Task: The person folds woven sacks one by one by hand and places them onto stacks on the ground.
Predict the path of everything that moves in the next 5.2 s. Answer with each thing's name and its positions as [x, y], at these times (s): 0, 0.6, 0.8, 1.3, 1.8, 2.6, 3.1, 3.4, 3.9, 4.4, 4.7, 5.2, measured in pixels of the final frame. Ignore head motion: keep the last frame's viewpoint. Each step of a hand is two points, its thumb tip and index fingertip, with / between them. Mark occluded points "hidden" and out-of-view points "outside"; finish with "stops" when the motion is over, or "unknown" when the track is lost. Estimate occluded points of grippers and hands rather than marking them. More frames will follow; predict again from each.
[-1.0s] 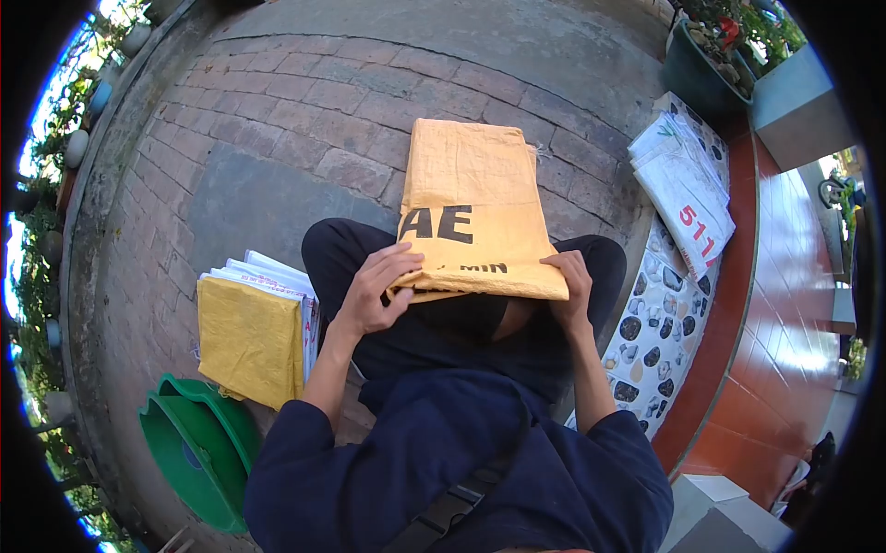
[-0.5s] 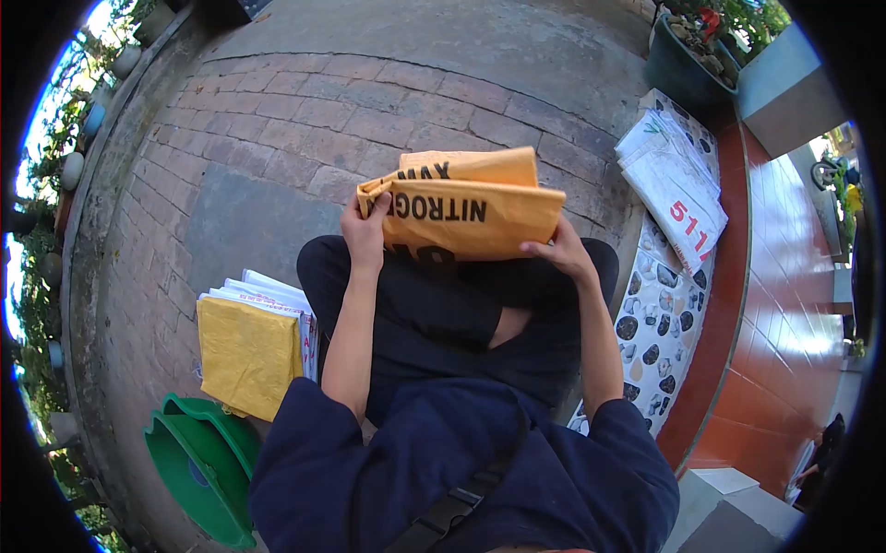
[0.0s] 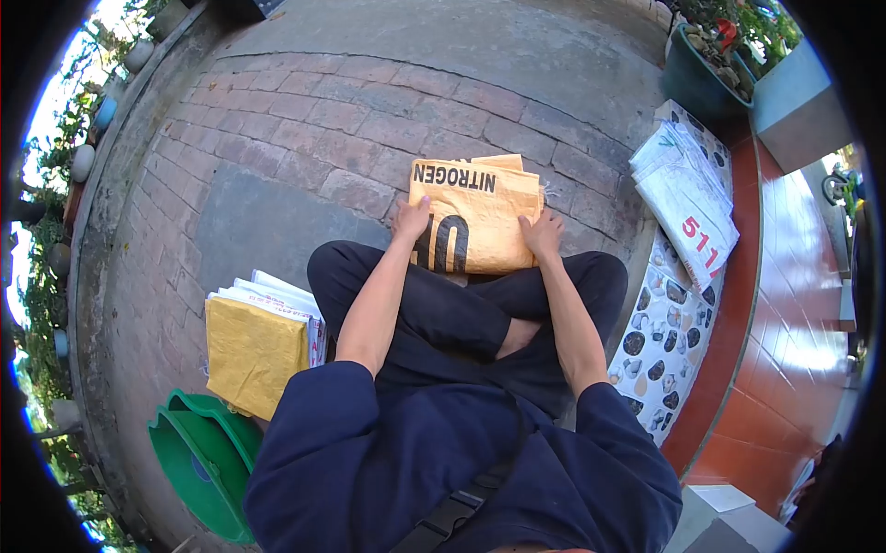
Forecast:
orange woven sack with black NITROGEN lettering: [475, 217] [404, 208] [304, 225] [245, 370] [247, 369] [259, 363] stops
white woven sack with red 511 print: [687, 214] [687, 214] [687, 214] [687, 214] [687, 214] [687, 214] [687, 214] [687, 214] [687, 213] [683, 226] [674, 292] [674, 296]
left hand: [426, 197]/[401, 202] [363, 214]/[379, 202] [267, 285]/[280, 258] [280, 401]/[276, 393] [355, 380]/[359, 375] [249, 365]/[235, 373] [239, 338]/[232, 348] [238, 342]/[234, 346] [424, 246]/[414, 238] [441, 264]/[431, 252] [457, 285]/[450, 266] [465, 291]/[458, 268]
right hand: [522, 220]/[546, 209] [497, 222]/[504, 211] [406, 243]/[404, 217] [275, 343]/[267, 320] [288, 349]/[276, 331] [317, 385]/[287, 367] [364, 396]/[360, 382] [387, 417]/[358, 408] [691, 261]/[713, 270] [693, 288]/[697, 294] [706, 362]/[713, 359] [643, 242]/[683, 223]

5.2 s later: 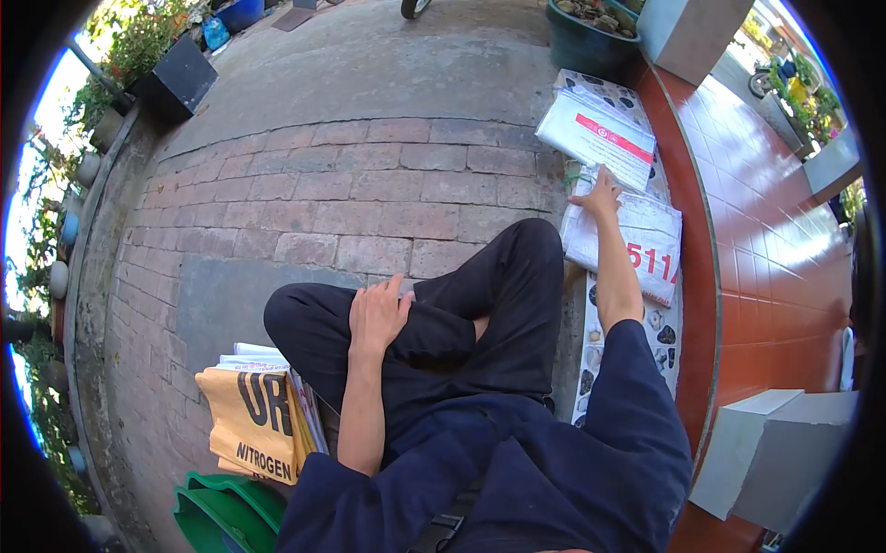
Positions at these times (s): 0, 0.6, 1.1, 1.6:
white woven sack with red 511 print: [626, 238] [620, 230] [482, 25] [365, 44]
left hand: [408, 293]/[396, 277] [591, 242]/[574, 199] outside [120, 126]/[115, 133]
right hand: [572, 200]/[603, 168] [610, 219]/[611, 214] [691, 4]/outside [679, 41]/[677, 32]

